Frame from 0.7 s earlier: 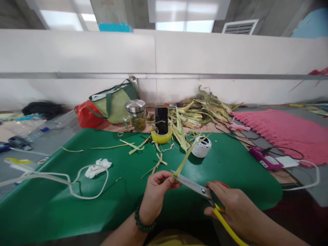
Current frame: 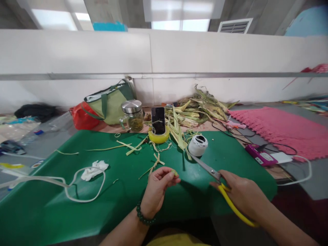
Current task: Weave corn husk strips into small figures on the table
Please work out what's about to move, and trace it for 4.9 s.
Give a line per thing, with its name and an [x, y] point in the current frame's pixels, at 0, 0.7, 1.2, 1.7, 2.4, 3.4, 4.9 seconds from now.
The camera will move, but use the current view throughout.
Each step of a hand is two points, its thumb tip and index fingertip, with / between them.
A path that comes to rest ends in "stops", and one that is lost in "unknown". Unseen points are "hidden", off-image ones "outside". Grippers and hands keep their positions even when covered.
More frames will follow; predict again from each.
scissors with yellow and red handles: [216, 175] [233, 159] stops
corn husk strip with folded end: [176, 176] [177, 180] [177, 185] [174, 172] [167, 156] [173, 152] hidden
woven corn husk figure: [157, 161] [157, 161] [157, 161] [157, 162] [164, 160] [166, 160] [165, 164]
left hand: [177, 172]/[174, 173] [178, 176]/[174, 179] [179, 184]/[176, 188] [158, 156]/[155, 160] [170, 161]/[167, 163] [168, 162]/[169, 165] [170, 161]/[166, 163]
right hand: [213, 182]/[220, 182] [234, 163]/[237, 163] [177, 186]/[176, 190] [176, 172]/[177, 176] [166, 156]/[166, 160] [174, 153]/[175, 154] [166, 157]/[167, 162]

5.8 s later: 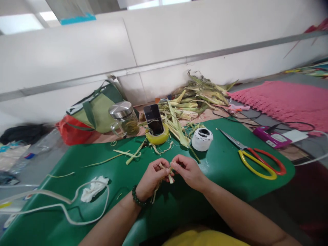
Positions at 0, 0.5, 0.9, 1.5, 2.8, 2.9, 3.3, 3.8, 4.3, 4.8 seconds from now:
woven corn husk figure: [169, 175] [168, 178] [169, 178] [168, 177] [150, 151] [147, 151] [156, 152] [161, 156] [158, 156] [157, 153]
bunch of loose corn husks: [176, 128] [176, 128] [176, 128] [176, 128] [176, 128] [165, 126] [178, 136] [177, 137] [172, 119] [173, 115]
left hand: [174, 169]/[169, 168] [175, 176]/[171, 175] [177, 177]/[171, 174] [175, 175]/[170, 173] [152, 148]/[153, 147] [148, 146]/[149, 145] [160, 150]/[162, 148] [165, 156]/[168, 154] [161, 154]/[163, 155] [159, 151]/[162, 153]
right hand: [170, 163]/[172, 168] [170, 172]/[173, 175] [170, 172]/[173, 174] [171, 170]/[174, 172] [176, 141]/[175, 144] [177, 139]/[176, 141] [187, 118]/[187, 122] [178, 123]/[187, 130] [176, 122]/[181, 121] [188, 141]/[191, 143]

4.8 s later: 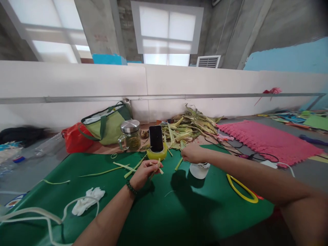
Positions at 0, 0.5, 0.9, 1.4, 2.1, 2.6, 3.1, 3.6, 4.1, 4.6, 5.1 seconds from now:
woven corn husk figure: [159, 167] [162, 169] [160, 168] [159, 167] [175, 151] [155, 155] [159, 167] [160, 168] [158, 168] [154, 167] [157, 170]
left hand: [162, 164]/[163, 167] [166, 168]/[166, 169] [162, 167]/[163, 169] [162, 166]/[163, 167] [180, 150]/[180, 150] [158, 154]/[158, 153] [163, 167]/[163, 167] [165, 166]/[162, 168] [161, 166]/[159, 167] [158, 165]/[156, 165] [159, 168]/[158, 168]
right hand: [186, 160]/[188, 162] [183, 158]/[192, 154] [180, 150]/[183, 148] [218, 123]/[221, 125] [185, 142]/[188, 143] [210, 131]/[214, 133] [160, 168]/[158, 167] [162, 161]/[165, 167] [164, 167]/[165, 171] [170, 161]/[171, 165] [161, 171]/[155, 160]

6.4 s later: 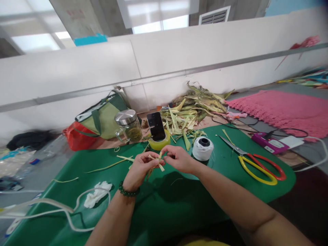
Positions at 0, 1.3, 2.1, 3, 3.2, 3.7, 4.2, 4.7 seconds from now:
woven corn husk figure: [160, 162] [158, 160] [164, 169] [157, 160] [162, 169] [159, 162] [161, 162] [162, 160]
left hand: [162, 160]/[160, 158] [161, 158]/[158, 157] [166, 167]/[163, 165] [160, 159]/[158, 160] [166, 170]/[164, 171] [161, 161]/[159, 160] [164, 162]/[162, 153] [164, 157]/[163, 157]
right hand: [163, 159]/[161, 158] [165, 158]/[165, 163] [165, 157]/[168, 161] [166, 164]/[167, 168] [165, 163]/[166, 167] [166, 166]/[167, 171] [162, 160]/[167, 164] [163, 153]/[165, 159]

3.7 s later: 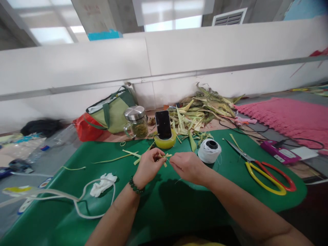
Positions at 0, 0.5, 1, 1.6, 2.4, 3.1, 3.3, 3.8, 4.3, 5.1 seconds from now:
woven corn husk figure: [166, 159] [167, 159] [169, 157] [171, 164] [166, 161] [169, 160] [170, 159] [166, 156] [167, 156] [170, 160]
left hand: [167, 159]/[165, 158] [171, 160]/[169, 150] [172, 155]/[170, 154] [174, 159]/[171, 163] [167, 154]/[165, 158] [174, 159]/[168, 158] [174, 159]/[170, 157] [169, 153]/[166, 155] [170, 155]/[168, 158] [175, 162]/[175, 168]
right hand: [172, 164]/[172, 168] [169, 157]/[173, 162] [171, 151]/[172, 157] [172, 155]/[175, 158] [171, 154]/[174, 159] [172, 156]/[174, 162] [173, 155]/[174, 161] [172, 155]/[171, 157] [173, 161]/[174, 168] [175, 160]/[175, 164]

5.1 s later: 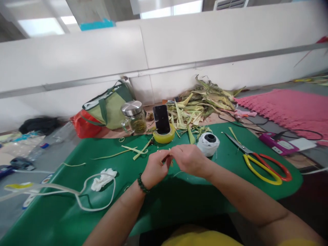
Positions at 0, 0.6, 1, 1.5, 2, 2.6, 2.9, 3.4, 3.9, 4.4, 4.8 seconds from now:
woven corn husk figure: [168, 155] [169, 160] [169, 162] [165, 150] [170, 149] [172, 156] [172, 164] [175, 170] stops
left hand: [173, 157]/[173, 162] [173, 156]/[171, 163] [174, 159]/[174, 164] [165, 148]/[166, 152] [167, 153]/[173, 147] [167, 150]/[169, 155] [171, 150]/[172, 156] [175, 160]/[175, 160] [178, 158]/[173, 160] stops
right hand: [173, 154]/[173, 158] [172, 151]/[174, 157] [173, 152]/[174, 158] [171, 150]/[171, 157] [173, 149]/[172, 152] [175, 151]/[175, 158] [171, 152]/[178, 161] [181, 156]/[181, 160] [176, 156]/[177, 158] [176, 159]/[177, 161] [177, 162]/[176, 166]

